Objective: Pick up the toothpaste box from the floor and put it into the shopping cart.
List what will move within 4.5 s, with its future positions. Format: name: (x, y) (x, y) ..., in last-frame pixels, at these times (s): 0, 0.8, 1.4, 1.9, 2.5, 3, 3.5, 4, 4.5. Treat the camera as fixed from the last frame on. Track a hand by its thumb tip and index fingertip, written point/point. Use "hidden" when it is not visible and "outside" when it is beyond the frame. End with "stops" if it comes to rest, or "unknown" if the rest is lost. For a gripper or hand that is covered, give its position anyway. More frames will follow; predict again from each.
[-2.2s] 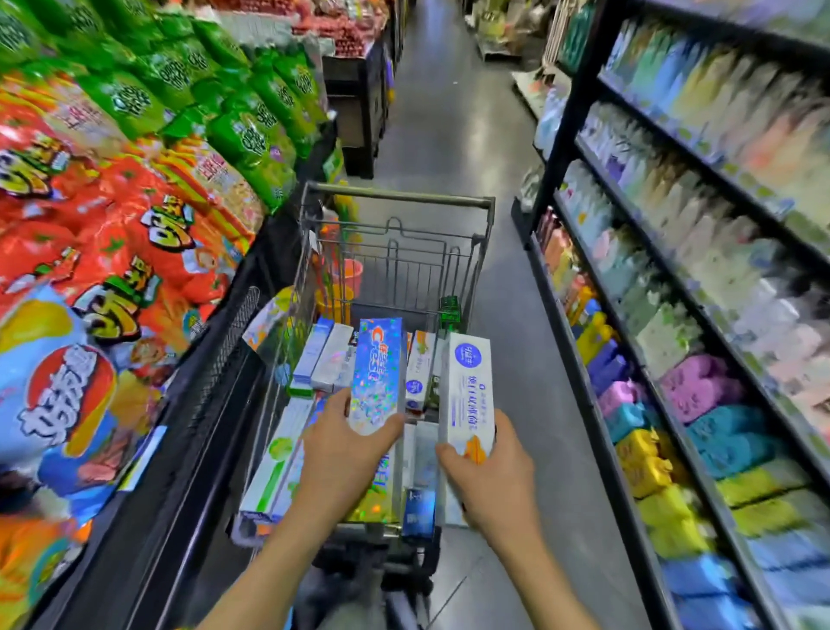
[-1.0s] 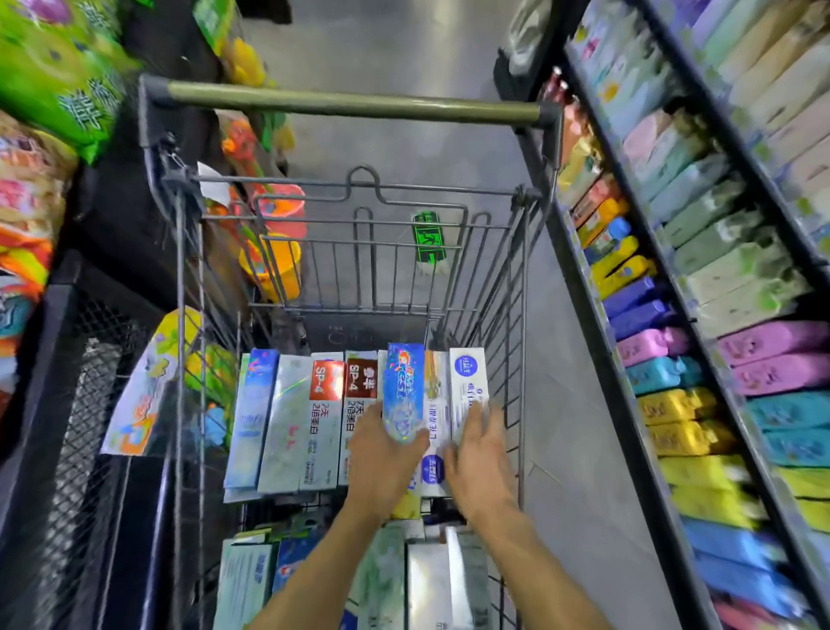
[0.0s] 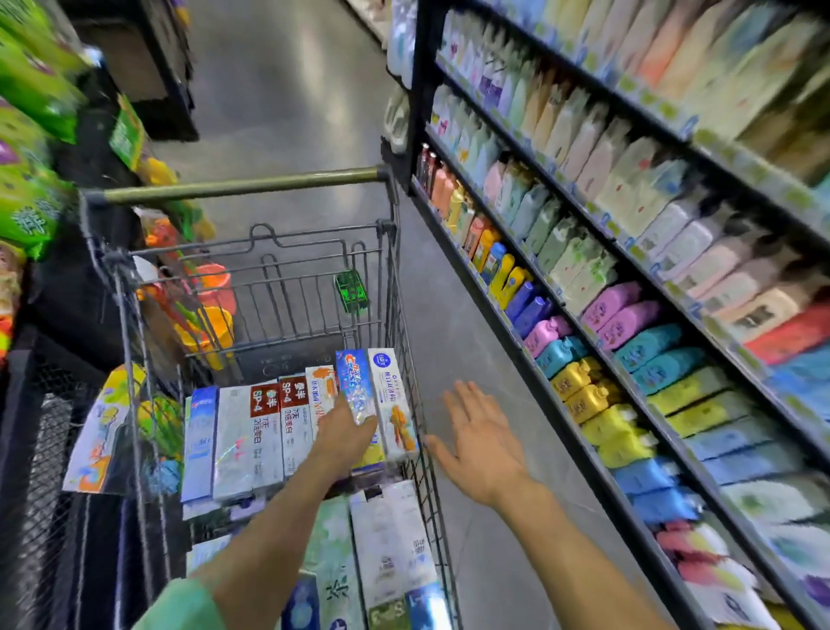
blue and yellow Crest toothpaste box: (359, 404) outside hidden hidden hidden hidden hidden hidden hidden
left hand: (370, 421)/(354, 401) outside unknown
right hand: (434, 432)/(447, 385) outside unknown

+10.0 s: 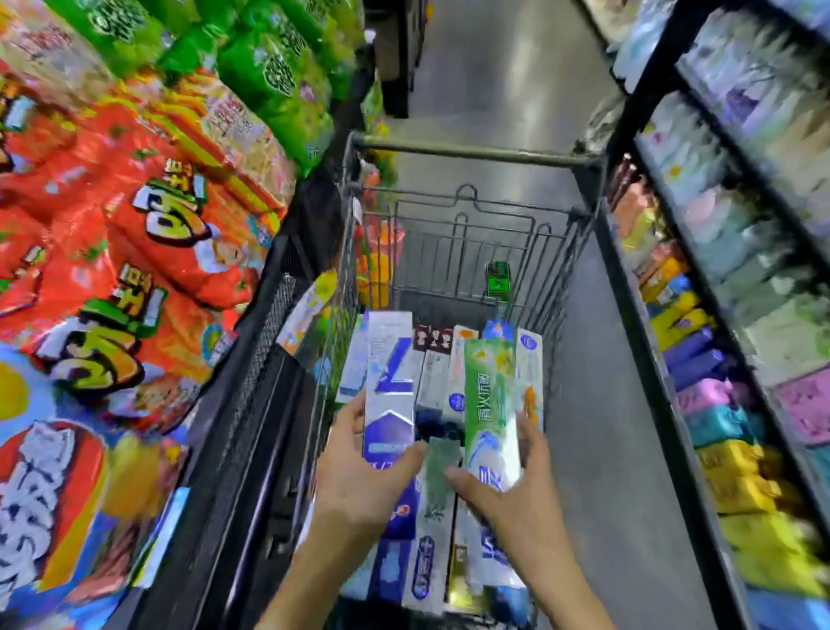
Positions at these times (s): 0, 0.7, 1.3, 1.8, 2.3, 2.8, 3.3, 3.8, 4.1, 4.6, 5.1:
white and dark blue Crest 7 toothpaste box: (390, 422) (410, 379) (409, 380) (435, 380) (448, 393) (448, 393) (448, 393) hidden hidden hidden hidden
green and white Lengsuanling toothpaste box: (492, 457) (466, 363) (460, 364) (464, 368) (464, 368) (464, 368) (464, 368) hidden hidden hidden hidden
left hand: (428, 450)/(387, 401) (427, 379)/(414, 354) (424, 379)/(411, 353) (445, 378)/(442, 353) (445, 366)/(428, 360) (507, 366)/(488, 328) outside unknown
right hand: (440, 477)/(505, 411) (446, 370)/(484, 337) (446, 376)/(463, 350) (459, 377)/(473, 347) (460, 377)/(475, 351) (542, 379)/(577, 343) unknown

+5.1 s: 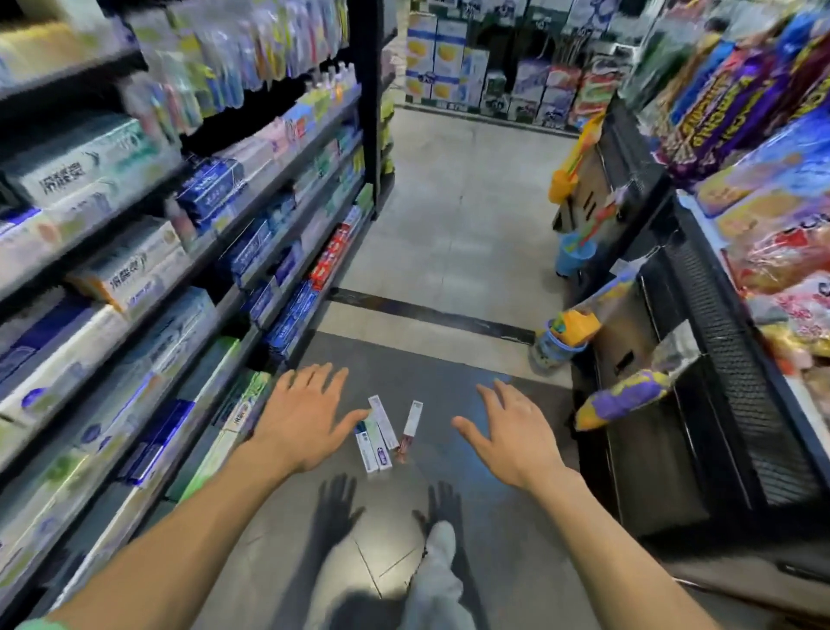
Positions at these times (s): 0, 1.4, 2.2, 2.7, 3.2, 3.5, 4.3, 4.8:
yellow and white toothpaste box: (384, 422) (384, 422) (384, 422) (400, 425) (410, 415) (430, 386) (598, 206) (659, 191)
white and dark red Oralshark SP-1 toothpaste box: (409, 430) (409, 430) (414, 432) (435, 435) (437, 423) (455, 394) (646, 220) (724, 231)
left hand: (365, 405)/(345, 356) (385, 427)/(377, 410) (391, 428)/(382, 411) (408, 430)/(396, 414) (409, 414)/(410, 411) (434, 381)/(432, 382) (610, 191)/(602, 193) (695, 167)/(698, 179)
right hand: (456, 414)/(482, 381) (403, 429)/(416, 419) (414, 431)/(415, 432) (438, 434)/(433, 434) (439, 425)/(433, 423) (455, 389)/(453, 392) (646, 216)/(633, 216) (744, 207)/(732, 216)

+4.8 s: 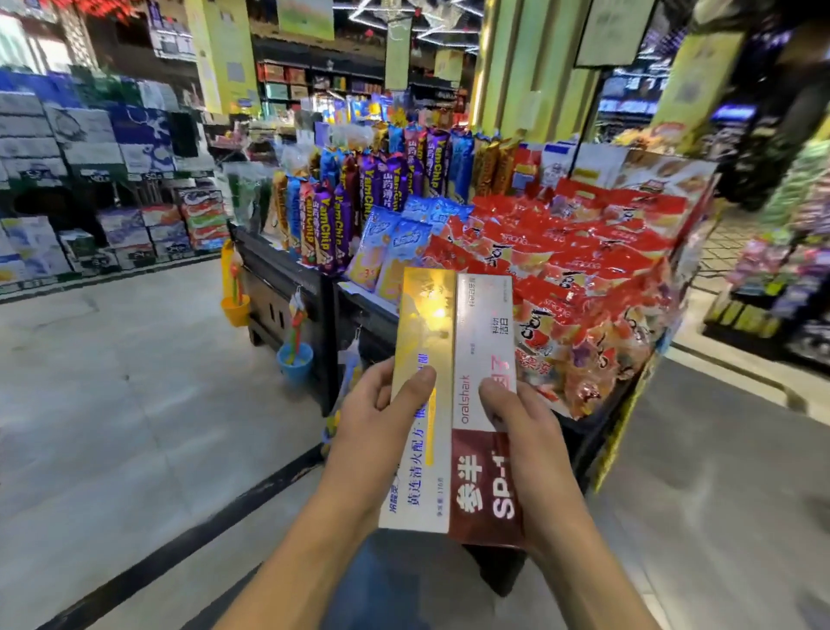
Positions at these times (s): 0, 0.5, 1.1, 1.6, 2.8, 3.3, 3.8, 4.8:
yellow and white toothpaste box: (420, 400) outside hidden hidden hidden hidden hidden hidden
white and dark red Oralshark SP-1 toothpaste box: (485, 408) outside hidden hidden hidden hidden hidden hidden
left hand: (431, 371)/(428, 366) outside unknown
right hand: (480, 383)/(469, 382) outside unknown

